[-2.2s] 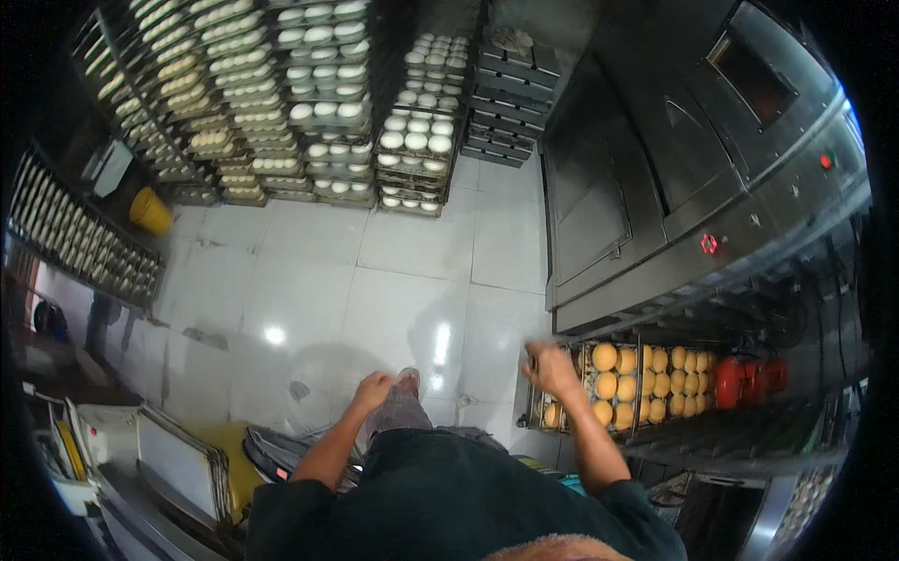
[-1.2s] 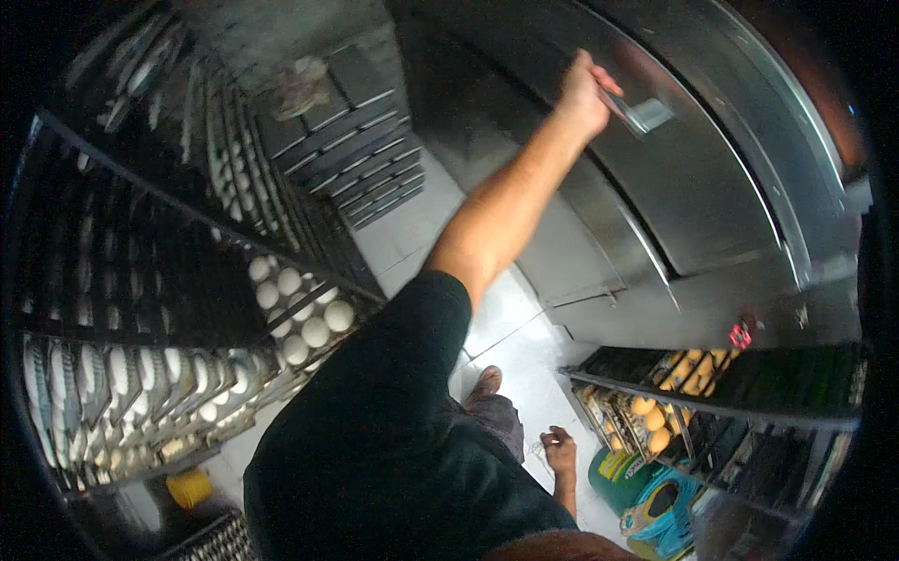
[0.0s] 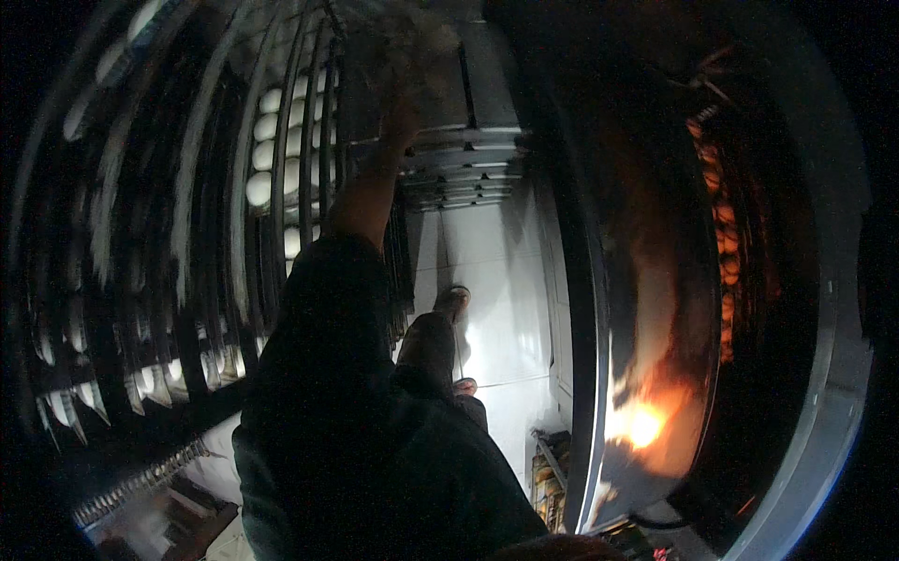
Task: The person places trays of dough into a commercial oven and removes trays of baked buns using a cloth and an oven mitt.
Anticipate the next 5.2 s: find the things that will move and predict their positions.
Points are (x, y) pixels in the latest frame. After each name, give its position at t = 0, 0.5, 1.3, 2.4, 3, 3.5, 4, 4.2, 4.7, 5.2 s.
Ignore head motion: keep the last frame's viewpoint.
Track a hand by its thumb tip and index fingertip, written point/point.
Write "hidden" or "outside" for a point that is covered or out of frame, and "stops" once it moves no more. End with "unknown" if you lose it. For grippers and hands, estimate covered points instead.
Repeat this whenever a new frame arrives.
beige cloth: hidden hidden hidden (627, 402) (446, 444) (396, 428) (430, 363) (414, 339) (536, 263) (491, 217)
round dark oven mitt with yellow rim: hidden hidden hidden (665, 394) (528, 267) (635, 59) (508, 182) (503, 179) (808, 407) (808, 407)
left hand: (415, 105)/(412, 92) (388, 219)/(375, 205) (446, 258)/(438, 247) (641, 402)/(654, 390) (408, 433)/(423, 425) (386, 416)/(395, 408) (406, 352)/(421, 343) (387, 339)/(405, 320) (499, 217)/(501, 206) (510, 202)/(502, 192)
right hand: (537, 430)/(536, 428) (510, 328)/(512, 323) (524, 302)/(529, 290) (671, 407)/(666, 389) (531, 280)/(532, 251) (635, 70)/(653, 52) (474, 214)/(507, 165) (473, 202)/(499, 152) (529, 249)/(534, 227) (493, 256)/(501, 246)

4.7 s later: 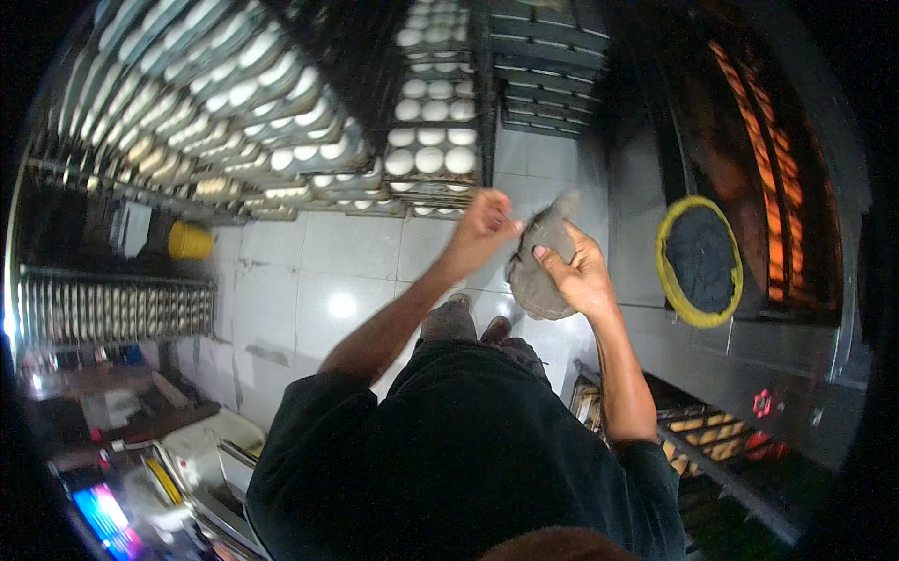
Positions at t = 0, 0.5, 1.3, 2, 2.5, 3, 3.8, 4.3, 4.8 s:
beige cloth: (544, 264) (500, 218) (395, 283) (369, 205) (370, 269) (363, 379) hidden hidden hidden
tray of white dough buns: (433, 129) (433, 129) (533, 35) (492, 46) (487, 148) (593, 323) hidden hidden hidden
left hand: (509, 218)/(510, 206) (519, 204)/(511, 193) (387, 255)/(404, 262) (385, 224)/(373, 196) (396, 287)/(379, 274) (403, 371)/(392, 346) unknown
right hand: (537, 249)/(543, 229) (502, 255)/(510, 246) (623, 101)/(612, 96) (592, 137)/(575, 132) (576, 257)/(560, 260) (629, 470)/(607, 464) (792, 460)/(798, 443) (820, 411)/(826, 394) (814, 464)/(814, 442)

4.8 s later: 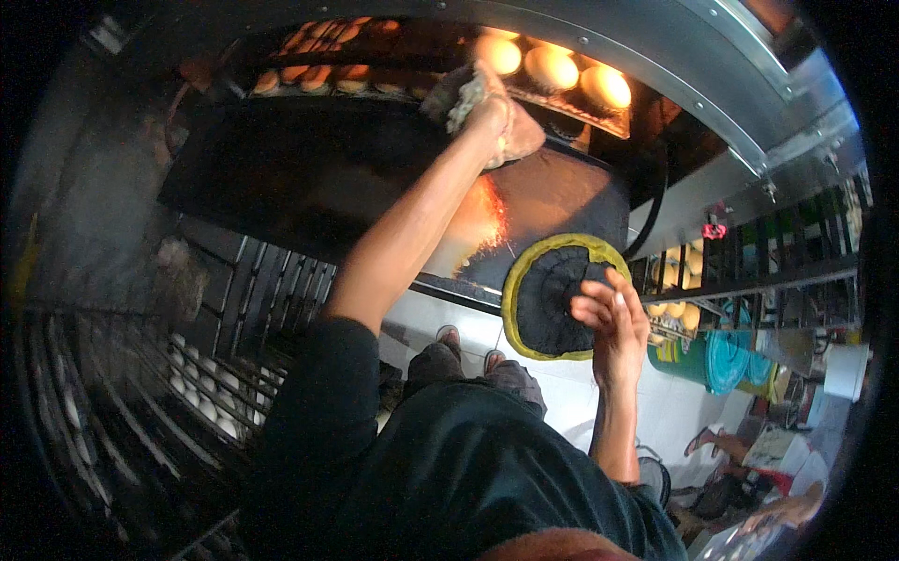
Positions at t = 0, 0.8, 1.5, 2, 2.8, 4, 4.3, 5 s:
beige cloth: (485, 115) (412, 374) (421, 483) (409, 475) (488, 546) (221, 190) (229, 164) (192, 227)
tray of white dough buns: (552, 74) (530, 52) stops
tray of white dough buns: (336, 489) (336, 489) (357, 428) (381, 459) (446, 529) (205, 128) (219, 97) (246, 43)
left hand: (503, 80)/(510, 87) (374, 390)/(391, 368) (415, 494)/(415, 481) (402, 478)/(397, 467) (476, 544)/(477, 527) (187, 192)/(207, 162) (204, 160)/(223, 138) (180, 258)/(190, 231)
right hand: (620, 291)/(609, 272) (485, 403)/(477, 401) (387, 370)/(387, 371) (419, 393)/(422, 397) (570, 470)/(571, 475) (348, 117)/(354, 95) (331, 99)/(333, 89) (313, 59)/(318, 47)

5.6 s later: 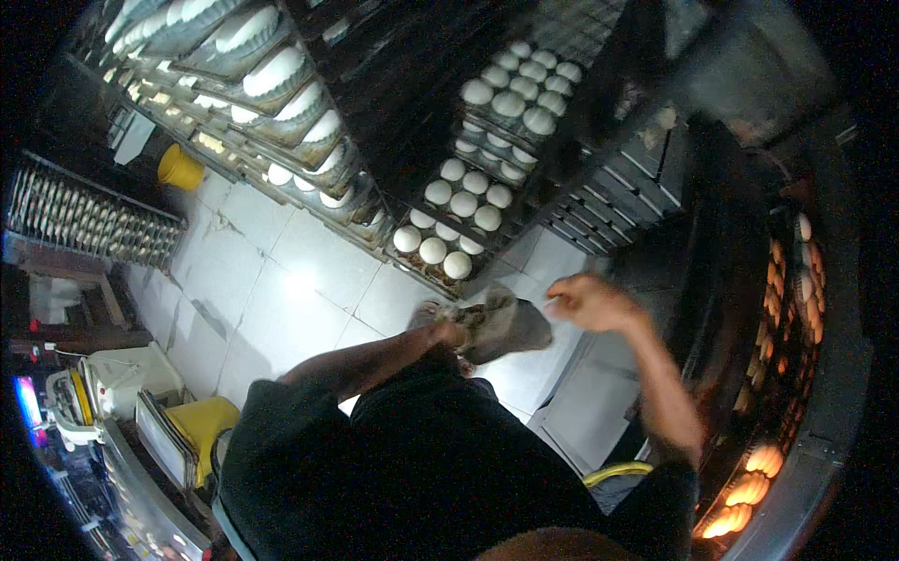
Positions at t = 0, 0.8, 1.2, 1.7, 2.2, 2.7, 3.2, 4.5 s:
beige cloth: (494, 325) (313, 319) (356, 273) (359, 261) (338, 273) (273, 372) (439, 315) (766, 315)
tray of white dough buns: (520, 87) (499, 103) (478, 139) (443, 200) (430, 222) (391, 342) (627, 404) (786, 349)
left hand: (484, 281)/(501, 268) (309, 322)/(312, 317) (337, 269)/(351, 271) (353, 244)/(370, 245) (331, 263)/(343, 263) (294, 357)/(302, 353) (468, 308)/(479, 291) (786, 316)/(774, 319)
right hand: (550, 310)/(551, 296) (502, 142)/(506, 146) (481, 207)/(479, 207) (448, 295)/(440, 291) (478, 305)/(470, 304) (430, 451)/(419, 451) (598, 506)/(586, 493) (605, 451)/(652, 473)

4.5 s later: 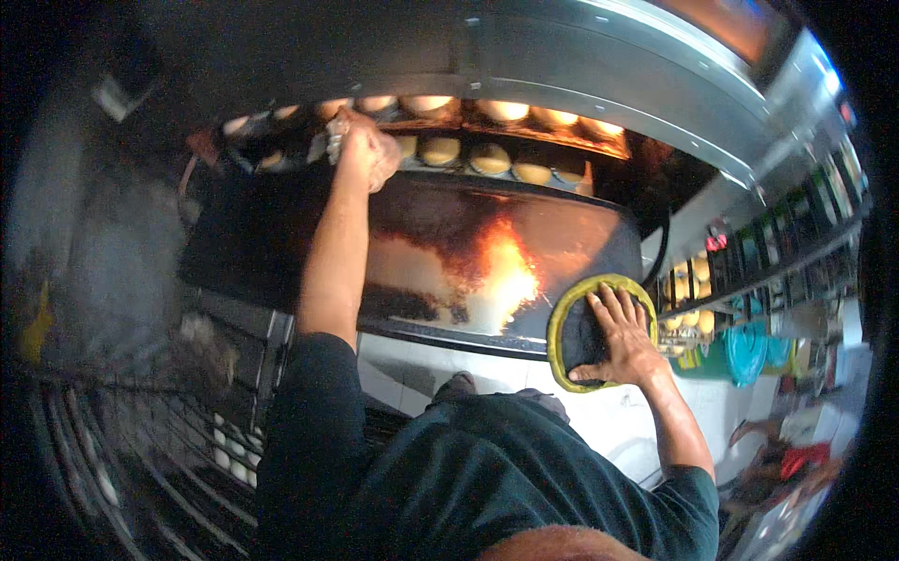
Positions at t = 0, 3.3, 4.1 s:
beige cloth: (362, 150) (365, 162) (388, 141)
round dark oven mitt with yellow rim: (601, 332) (806, 185) (753, 272)
tray of golden baked buns: (386, 151) (386, 151) (373, 118)
left hand: (354, 116)/(363, 136) (349, 133)/(365, 134) (370, 133)/(383, 130)
right hand: (575, 376)/(590, 292) (809, 174)/(817, 153) (762, 256)/(769, 233)

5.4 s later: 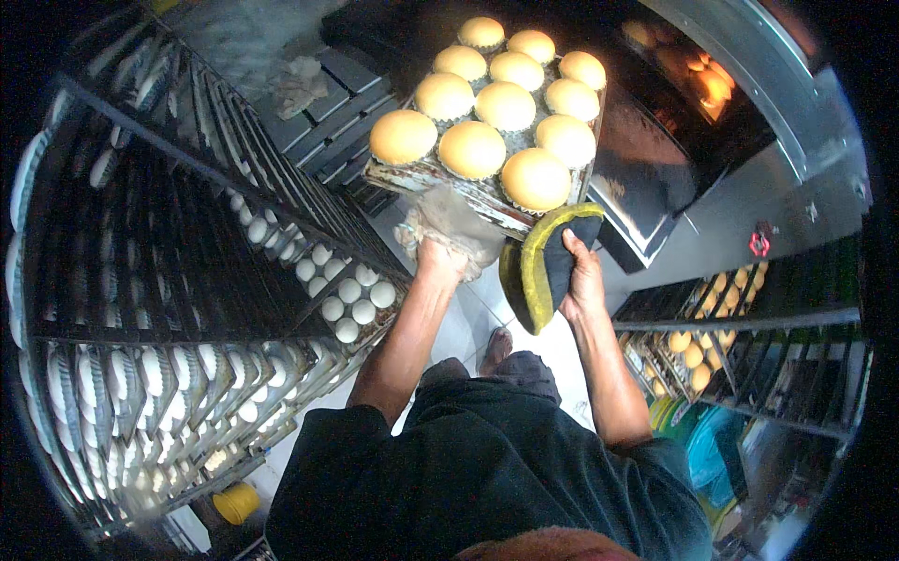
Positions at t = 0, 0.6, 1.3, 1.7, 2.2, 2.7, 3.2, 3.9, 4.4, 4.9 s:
beige cloth: (452, 229) (382, 366) (519, 443) (563, 429) (612, 395) (665, 392) (542, 166) (603, 64) (565, 62) (501, 139)
round dark oven mitt with yellow rim: (552, 264) (559, 441) (578, 532) (613, 498) (646, 464) (634, 462) (699, 309) (682, 232) (665, 193) (652, 228)
tray of golden baked buns: (494, 123) (533, 297) (629, 428) (652, 409) (690, 369) (689, 362) stops
tray of golden baked buns: (681, 70) (681, 70) (681, 70) (681, 70) (681, 70) (681, 70) (681, 70) (664, 89) (649, 72) (638, 109)
left hand: (462, 202)/(470, 186) (402, 373)/(390, 365) (531, 459)/(529, 451) (577, 446)/(577, 439) (623, 386)/(626, 386) (670, 385)/(670, 389) (566, 176)/(570, 158) (621, 35)/(627, 37) (569, 28)/(579, 32) (493, 93)/(509, 93)
right hand: (568, 233)/(557, 228) (570, 435)/(567, 421) (588, 522)/(592, 515) (624, 491)/(623, 487) (662, 462)/(655, 457) (648, 458)/(643, 451) (685, 333)/(701, 305) (693, 227)/(690, 224) (696, 179)/(678, 169) (685, 214)/(674, 203)

